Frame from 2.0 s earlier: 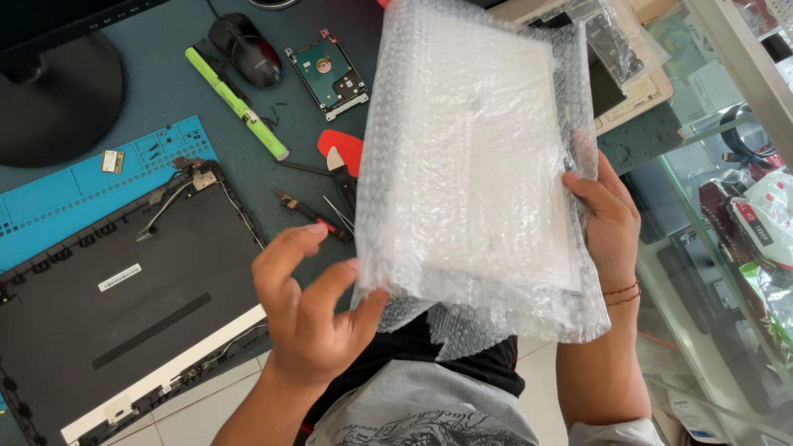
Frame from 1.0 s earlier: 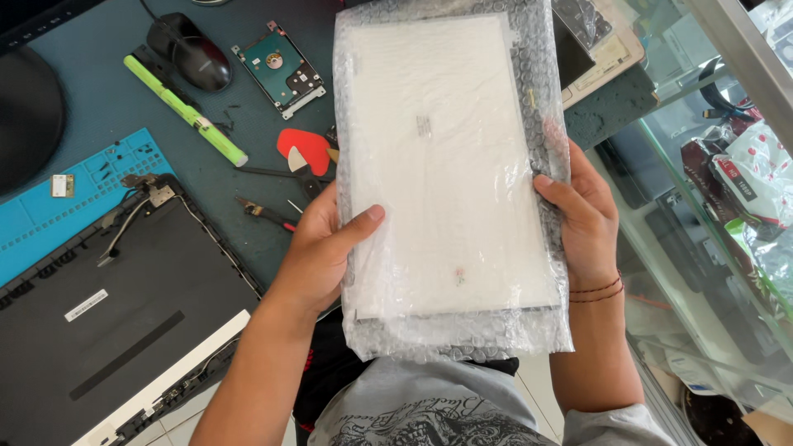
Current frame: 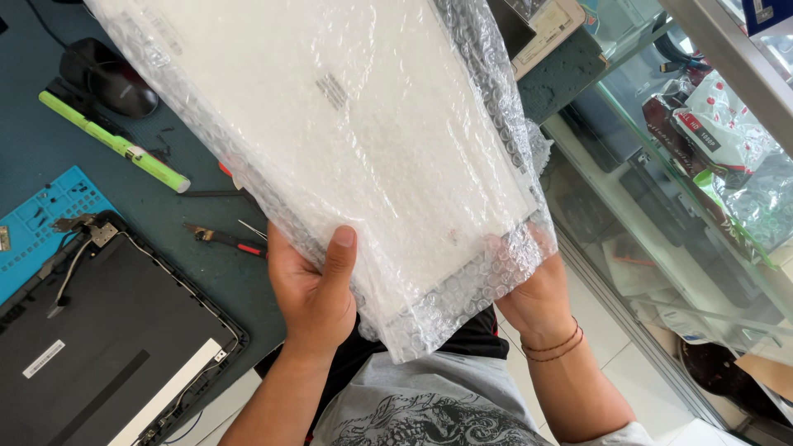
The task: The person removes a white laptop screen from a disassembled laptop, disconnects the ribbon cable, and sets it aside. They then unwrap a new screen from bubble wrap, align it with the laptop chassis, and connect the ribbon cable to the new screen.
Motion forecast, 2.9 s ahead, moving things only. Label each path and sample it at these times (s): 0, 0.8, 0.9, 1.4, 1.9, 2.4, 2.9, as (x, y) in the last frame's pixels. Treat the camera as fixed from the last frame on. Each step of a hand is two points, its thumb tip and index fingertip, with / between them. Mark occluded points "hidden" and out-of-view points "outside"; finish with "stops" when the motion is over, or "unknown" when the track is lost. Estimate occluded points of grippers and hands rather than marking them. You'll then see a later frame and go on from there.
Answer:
white laptop screen panel: (344, 105) (354, 186) (359, 191) (422, 230) (379, 224) (408, 193) (409, 204)
clear bubble wrap: (353, 130) (336, 182) (340, 186) (386, 204) (350, 235) (364, 216) (355, 219)
left hand: (351, 234)/(307, 184) (260, 255)/(244, 210) (252, 251)/(233, 214) (69, 230)/outside (155, 114)/(169, 122) (179, 162)/(51, 95) (149, 210)/(150, 213)
right hand: (493, 249)/(486, 238) (538, 274)/(542, 260) (539, 278)/(545, 260) (606, 254)/(613, 248) (551, 213)/(543, 219) (579, 176)/(566, 165) (587, 157)/(586, 195)

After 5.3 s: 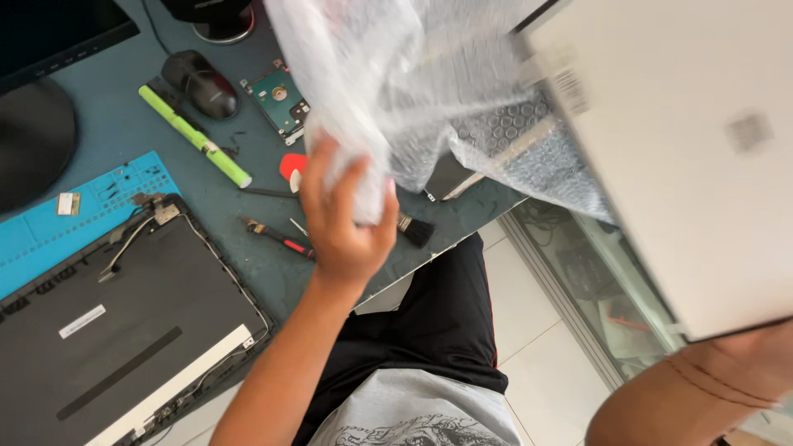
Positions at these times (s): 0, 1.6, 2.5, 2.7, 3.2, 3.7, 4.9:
white laptop screen panel: (706, 155) outside (448, 195) (342, 226) (157, 317) (82, 348) (95, 294)
clear bubble wrap: (415, 93) (616, 312) hidden hidden hidden hidden hidden
left hand: (389, 191)/(364, 164) (650, 423)/(652, 418) (268, 309)/(266, 275) (194, 362)/(168, 324) outside outside outside
right hand: outside outside (610, 189)/(594, 177) (499, 175)/(477, 169) (280, 199)/(275, 173) (236, 174)/(198, 263) (229, 358)/(205, 322)

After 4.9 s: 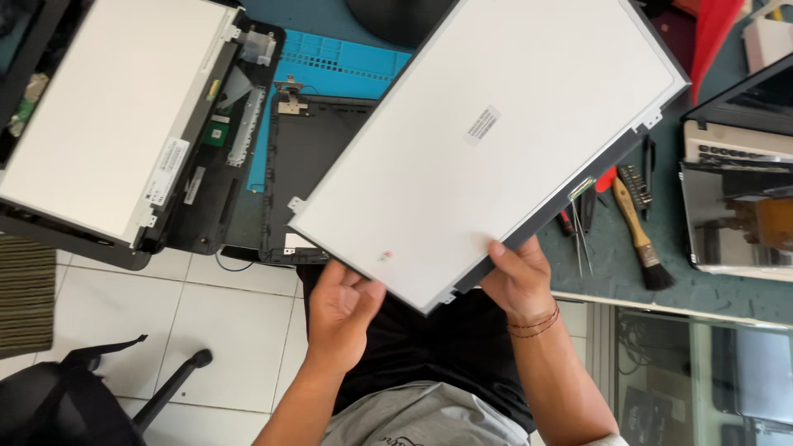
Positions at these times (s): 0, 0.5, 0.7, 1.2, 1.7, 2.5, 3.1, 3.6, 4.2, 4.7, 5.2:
white laptop screen panel: (489, 142) (402, 100) (393, 105) (404, 28) (338, 31) (385, 49) (382, 23) (374, 0) (373, 29) (386, 35) (385, 24)
left hand: (379, 291)/(374, 253) (286, 193)/(281, 164) (261, 167)/(257, 149) (383, 139)/(379, 93) (357, 134)/(346, 92) (383, 122)/(356, 100) (414, 7)/outside (406, 4)/outside outside (414, 8)/outside outside
right hand: (496, 254)/(500, 216) (555, 134)/(526, 107) (511, 165)/(518, 126) (526, 116)/(534, 74) (465, 152)/(474, 125) (505, 93)/(511, 70) (489, 82)/(490, 60) (481, 113)/(473, 109) (436, 136)/(434, 131) (454, 147)/(447, 132) (446, 144)/(449, 128)

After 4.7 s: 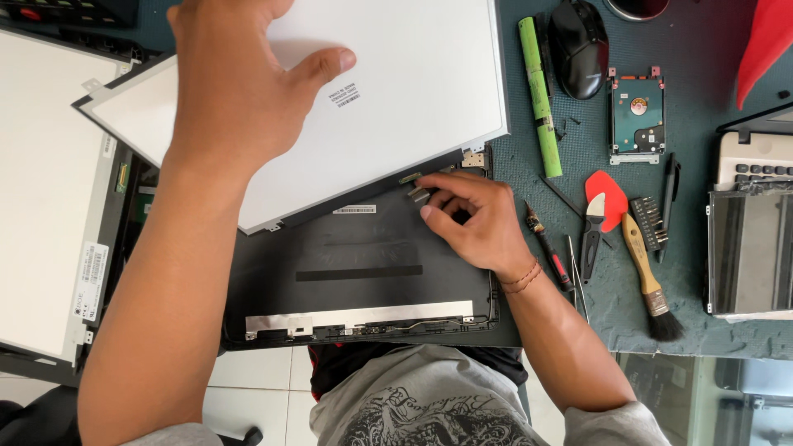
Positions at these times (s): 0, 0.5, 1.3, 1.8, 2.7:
display ribbon cable: (420, 195) (422, 188) (428, 179) (417, 188) (413, 188)
left hand: (353, 63)/(303, 31) (340, 40)/(279, 36) (337, 44)/(288, 6) (340, 40)/outside (331, 39)/outside
right hand: (427, 214)/(419, 193) (419, 206)/(422, 181) (432, 199)/(435, 181) (422, 202)/(421, 190) (423, 200)/(436, 184)

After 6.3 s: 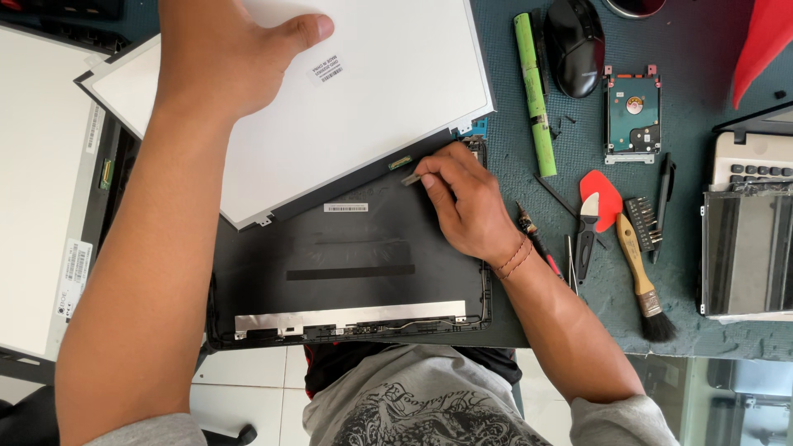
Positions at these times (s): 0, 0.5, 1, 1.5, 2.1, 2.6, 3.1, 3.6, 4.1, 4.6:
display ribbon cable: (414, 178) (417, 180) (422, 187) (421, 198) (411, 189) (404, 190) (411, 184) (413, 185) (415, 180) (416, 178)
left hand: (326, 25)/outside (325, 28)/outside outside (322, 18)/outside (337, 31)/(296, 29) (343, 54)/outside (407, 199)/(400, 182) stops
right hand: (430, 182)/(420, 179) (427, 182)/(416, 186) (434, 189)/(428, 186) (436, 200)/(426, 201) (425, 195)/(422, 190) (420, 189)/(416, 187) (429, 185)/(423, 183) (430, 185)/(424, 185) (437, 182)/(434, 174) (429, 196)/(415, 188)

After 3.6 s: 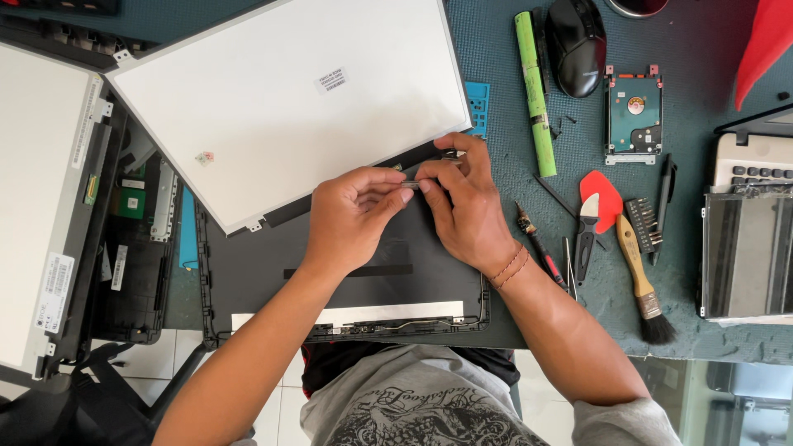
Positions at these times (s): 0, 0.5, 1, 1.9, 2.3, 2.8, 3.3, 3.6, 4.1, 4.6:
white laptop screen panel: (304, 102) (304, 102) (304, 102) (304, 102) (308, 101) (308, 104) (303, 112) (310, 118) (308, 127) (309, 129)
display ribbon cable: (413, 185) (415, 180) (416, 178) (416, 182) (414, 185) (420, 186) (429, 182) stops
left hand: (408, 198)/(403, 184) (408, 198)/(401, 185) (410, 196)/(403, 187) (400, 199)/(395, 178) (291, 3)/outside outside/(267, 3) outside/(218, 8) outside outside/(224, 10) (227, 1)/(224, 8)
right hand: (429, 185)/(423, 185) (436, 183)/(434, 174) (428, 196)/(415, 188) (424, 190)/(417, 195) (420, 195)/(417, 204) (424, 198)/(416, 204) (431, 193)/(425, 199) stops

